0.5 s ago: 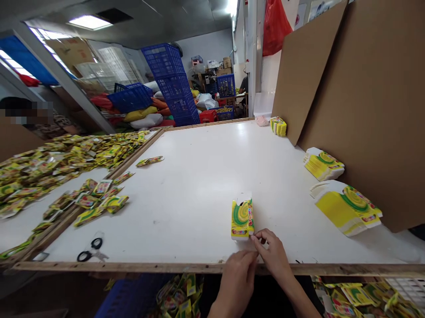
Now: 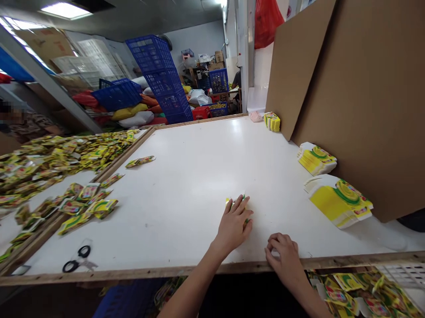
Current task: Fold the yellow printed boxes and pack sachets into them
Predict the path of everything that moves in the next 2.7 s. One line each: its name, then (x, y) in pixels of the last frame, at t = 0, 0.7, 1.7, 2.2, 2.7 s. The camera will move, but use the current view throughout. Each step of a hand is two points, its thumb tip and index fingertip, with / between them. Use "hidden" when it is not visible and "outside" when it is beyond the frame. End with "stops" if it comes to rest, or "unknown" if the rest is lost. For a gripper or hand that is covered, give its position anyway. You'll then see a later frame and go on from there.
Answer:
left hand: (250, 221)/(255, 216) (249, 219)/(252, 220) (213, 234)/(213, 226) (215, 242)/(217, 236) (216, 243)/(217, 237)
right hand: (267, 250)/(266, 255) (311, 245)/(314, 252) (282, 195)/(282, 199) (279, 204)/(279, 206) (278, 204)/(278, 206)

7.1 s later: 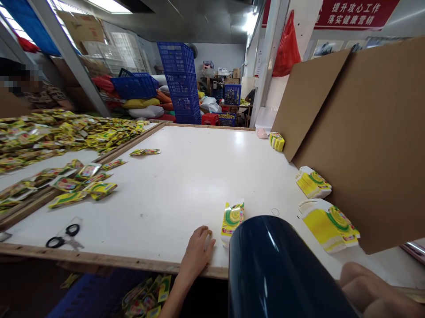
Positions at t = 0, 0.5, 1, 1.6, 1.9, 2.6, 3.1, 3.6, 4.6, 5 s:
yellow printed box: hidden hidden hidden hidden hidden hidden (237, 220) (238, 220) (237, 220) (229, 239)

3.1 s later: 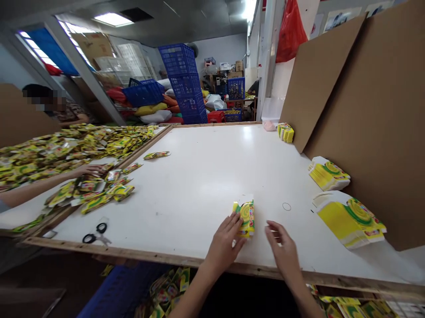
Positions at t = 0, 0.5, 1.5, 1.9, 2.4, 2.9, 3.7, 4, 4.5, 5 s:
yellow printed box: (244, 216) (246, 216) (244, 216) (235, 235) (230, 254) (234, 258) (241, 248) (241, 252) (243, 250) (251, 270)
left hand: (243, 238)/(245, 220) (244, 240)/(246, 221) (245, 241)/(246, 220) (224, 233)/(233, 217) (225, 254)/(245, 246) (234, 258)/(247, 243) (240, 248)/(242, 238) (241, 246)/(242, 238) (240, 253)/(231, 230) (250, 280)/(243, 243)
right hand: (268, 230)/(269, 225) (251, 226)/(252, 219) (251, 223)/(249, 216) (248, 239)/(249, 233) (245, 253)/(237, 235) (252, 256)/(240, 242) (249, 252)/(243, 250) (249, 253)/(245, 258) (255, 248)/(255, 231) (258, 249)/(255, 252)

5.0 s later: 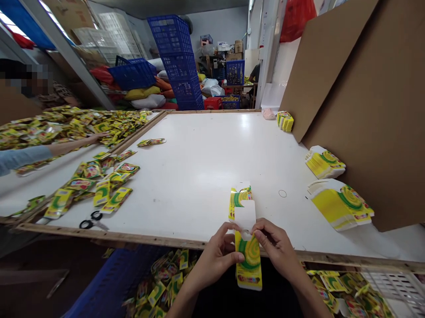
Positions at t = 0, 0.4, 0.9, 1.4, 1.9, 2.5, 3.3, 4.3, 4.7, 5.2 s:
yellow printed box: (248, 250) (247, 250) (246, 243) (244, 237) (250, 241) (249, 233) hidden hidden hidden hidden
yellow printed box: hidden hidden hidden hidden hidden hidden (249, 201) (247, 221) (244, 237) (241, 238)
left hand: (247, 258)/(240, 226) (246, 246)/(243, 225) (247, 245)/(246, 224) (243, 242)/(243, 221) (245, 247)/(246, 227) (246, 238)/(251, 232) (244, 228)/(252, 219) (239, 213)/(250, 207) (240, 237)/(256, 225) (242, 240)/(252, 223)
right hand: (255, 231)/(252, 234) (255, 231)/(246, 226) (250, 236)/(245, 223) (251, 232)/(243, 218) (255, 228)/(253, 221) (255, 231)/(253, 228) (254, 211)/(257, 207) (253, 224)/(255, 221) (257, 228)/(253, 213) (255, 233)/(243, 226)

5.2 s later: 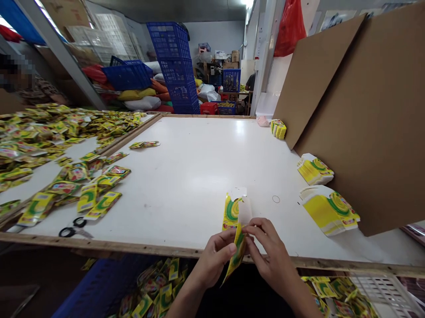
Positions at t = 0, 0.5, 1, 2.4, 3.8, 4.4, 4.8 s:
yellow printed box: (237, 245) (239, 242) (245, 253) (243, 255) hidden hidden hidden
yellow printed box: hidden hidden hidden hidden (242, 225) (228, 245) (225, 243)
left hand: (238, 247)/(248, 229) (237, 237)/(245, 226) (241, 257)/(239, 231) (239, 252)/(241, 232) (232, 232)/(230, 211) (221, 241)/(239, 234) (224, 237)/(237, 231)
right hand: (250, 240)/(239, 232) (247, 233)/(245, 236) (255, 240)/(250, 236) (252, 238)/(248, 233) (256, 234)/(257, 227) (244, 236)/(237, 221) (240, 239)/(230, 234)

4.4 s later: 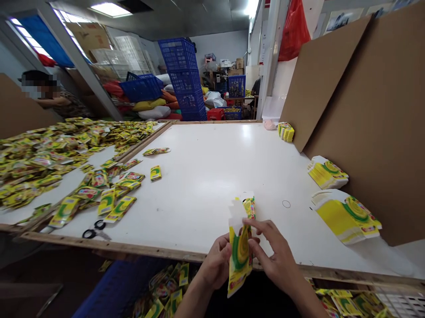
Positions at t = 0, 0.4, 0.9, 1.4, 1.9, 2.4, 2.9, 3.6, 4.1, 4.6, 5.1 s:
yellow printed box: (239, 250) (236, 247) (240, 247) (245, 242) (248, 258) (246, 254) (248, 253) hidden hidden hidden hidden
yellow printed box: hidden hidden hidden hidden hidden hidden hidden hidden (245, 214) (264, 227) (246, 252)
left hand: (232, 246)/(249, 239) (234, 242)/(248, 236) (238, 240)/(245, 231) (241, 246)/(231, 217) (246, 260)/(235, 227) (245, 255)/(245, 235) (246, 257)/(246, 233) (278, 270)/(285, 255) (243, 237)/(249, 223) (254, 260)/(267, 250) (239, 252)/(258, 246)
right hand: (255, 241)/(247, 225) (251, 244)/(240, 238) (248, 241)/(248, 228) (255, 236)/(255, 220) (255, 237)/(251, 224) (250, 246)/(248, 236) (251, 247)/(251, 234) (296, 270)/(295, 267) (277, 257)/(274, 255) (271, 235)/(266, 238) (254, 259)/(250, 260)

